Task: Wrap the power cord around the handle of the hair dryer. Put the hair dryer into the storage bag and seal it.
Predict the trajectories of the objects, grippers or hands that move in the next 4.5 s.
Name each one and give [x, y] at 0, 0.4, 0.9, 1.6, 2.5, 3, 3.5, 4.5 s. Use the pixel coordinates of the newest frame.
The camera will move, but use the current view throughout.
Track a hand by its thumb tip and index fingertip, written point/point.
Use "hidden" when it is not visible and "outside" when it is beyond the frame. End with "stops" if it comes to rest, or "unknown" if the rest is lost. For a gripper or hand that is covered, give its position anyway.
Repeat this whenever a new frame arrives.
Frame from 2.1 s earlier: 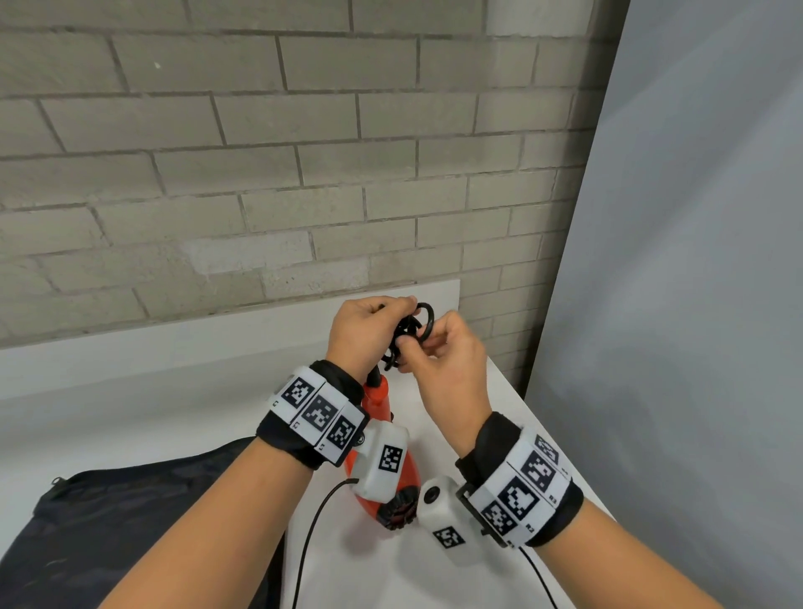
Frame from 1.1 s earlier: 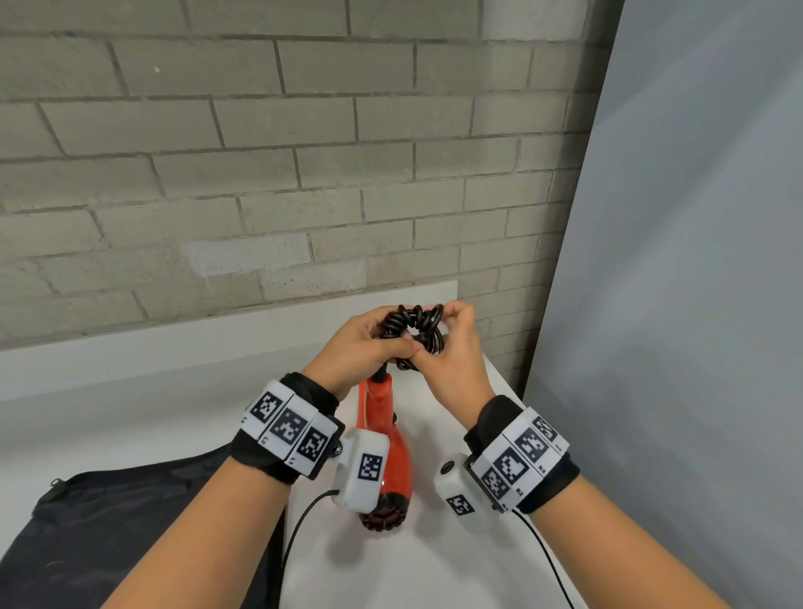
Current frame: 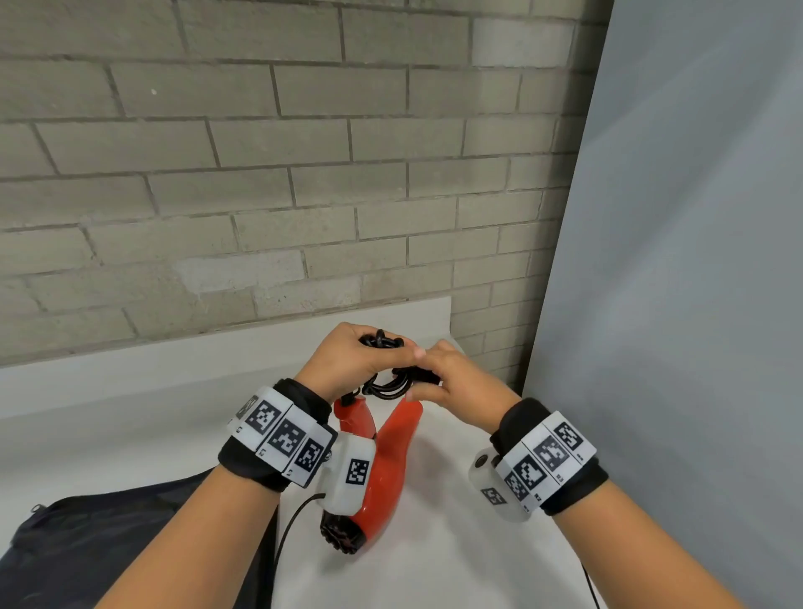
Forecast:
red hair dryer: [381, 475] [376, 483] [375, 483] [366, 449] [446, 453] [448, 452] [436, 432] [436, 432]
black zippered storage bag: [119, 552] [119, 552] [119, 552] [119, 552] [119, 552] [119, 552] outside [78, 518]
coiled black power cord: [389, 368] [390, 366] [389, 353] [396, 343] [339, 467] [326, 475] [312, 481] hidden
left hand: [421, 347]/[420, 342] [412, 357]/[417, 342] [405, 346]/[411, 336] [386, 319]/[393, 316] [341, 444]/[345, 446] [324, 451]/[313, 454] [217, 490]/[217, 454] [228, 417]/[232, 444]
right hand: [401, 390]/[394, 371] [402, 371]/[401, 366] [417, 348]/[417, 331] [341, 498]/[364, 458] [450, 493]/[442, 433] [443, 490]/[434, 432] [306, 497]/[307, 464] [333, 408]/[316, 417]

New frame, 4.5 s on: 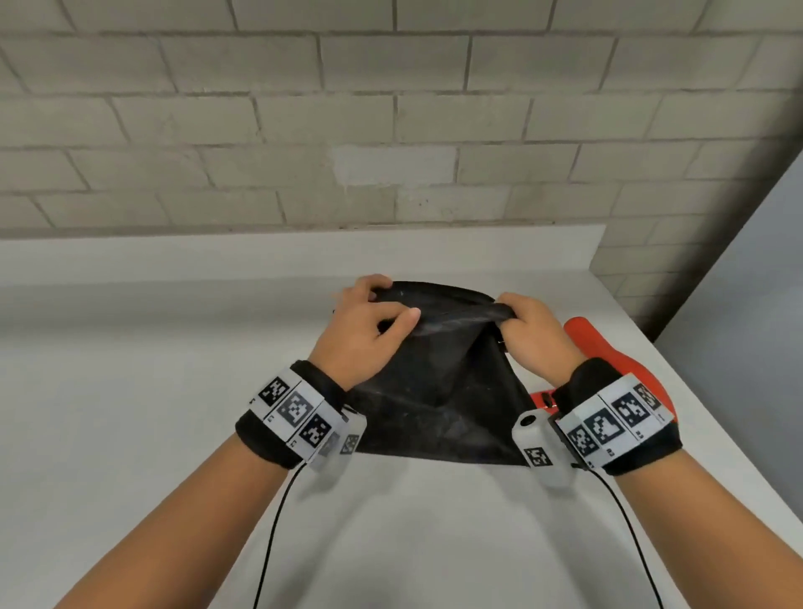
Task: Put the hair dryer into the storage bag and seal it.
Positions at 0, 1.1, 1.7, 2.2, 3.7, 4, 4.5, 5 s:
red hair dryer: [615, 364] [615, 364] [615, 364] [618, 380] [627, 259] [534, 278] [482, 302] [510, 322]
black zippered storage bag: [437, 377] [464, 354] [433, 354] [416, 340] [468, 376] [470, 357] [478, 364] [552, 385]
left hand: [416, 311]/[409, 338] [399, 395]/[401, 335] [374, 380]/[352, 309] [367, 348]/[354, 306] [401, 365]/[428, 341] [395, 334]/[399, 293] [389, 268]/[420, 250] [490, 276]/[533, 253]
right hand: [508, 322]/[493, 328] [518, 328]/[505, 305] [497, 346]/[477, 329] [537, 392]/[555, 368] [531, 340]/[542, 313] [527, 367]/[503, 349] [529, 377]/[492, 373] [525, 373]/[497, 369]

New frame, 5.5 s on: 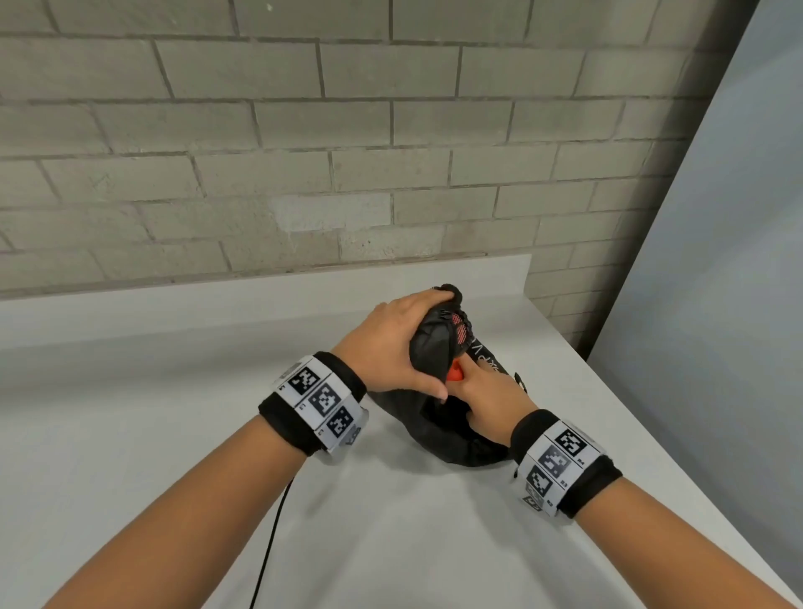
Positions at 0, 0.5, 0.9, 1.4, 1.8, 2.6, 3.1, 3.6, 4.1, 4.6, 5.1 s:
red hair dryer: [455, 358] [432, 366] [403, 350] [410, 367] hidden hidden hidden hidden hidden hidden hidden
black zippered storage bag: [437, 408] [419, 400] [434, 367] [442, 386] [421, 367] [417, 365] [376, 394] [381, 389] [390, 371] [411, 372] [419, 366]
left hand: [447, 389]/[452, 293] [411, 363]/[404, 279] [394, 360]/[384, 279] [407, 380]/[389, 314] [352, 303]/[345, 304] [343, 310]/[340, 300] [353, 336]/[357, 324] [349, 314]/[358, 310] [307, 291]/[314, 298] [300, 310]/[323, 302] [314, 342]/[343, 334]
right hand: [467, 401]/[437, 394] [472, 412]/[466, 375] [541, 304]/[526, 302] [535, 291]/[532, 292] [518, 312]/[518, 302] [512, 296]/[495, 277] [338, 318]/[334, 308] [365, 309]/[364, 308] [446, 318]/[441, 325] [541, 349]/[522, 340] [552, 268]/[540, 274]

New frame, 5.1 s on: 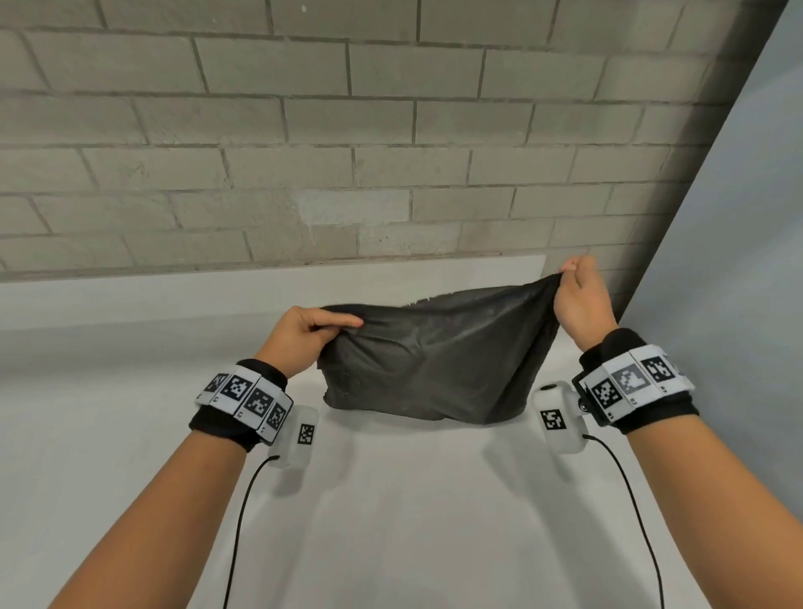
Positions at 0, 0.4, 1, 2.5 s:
black zippered storage bag: [435, 355] [434, 354] [462, 364] [474, 321]
left hand: [335, 329]/[363, 322] [339, 329]/[346, 309] [365, 347]/[387, 312] [417, 312]/[404, 292]
right hand: [569, 265]/[557, 271] [553, 300]/[540, 298] [574, 284]/[550, 294] [524, 294]/[517, 277]

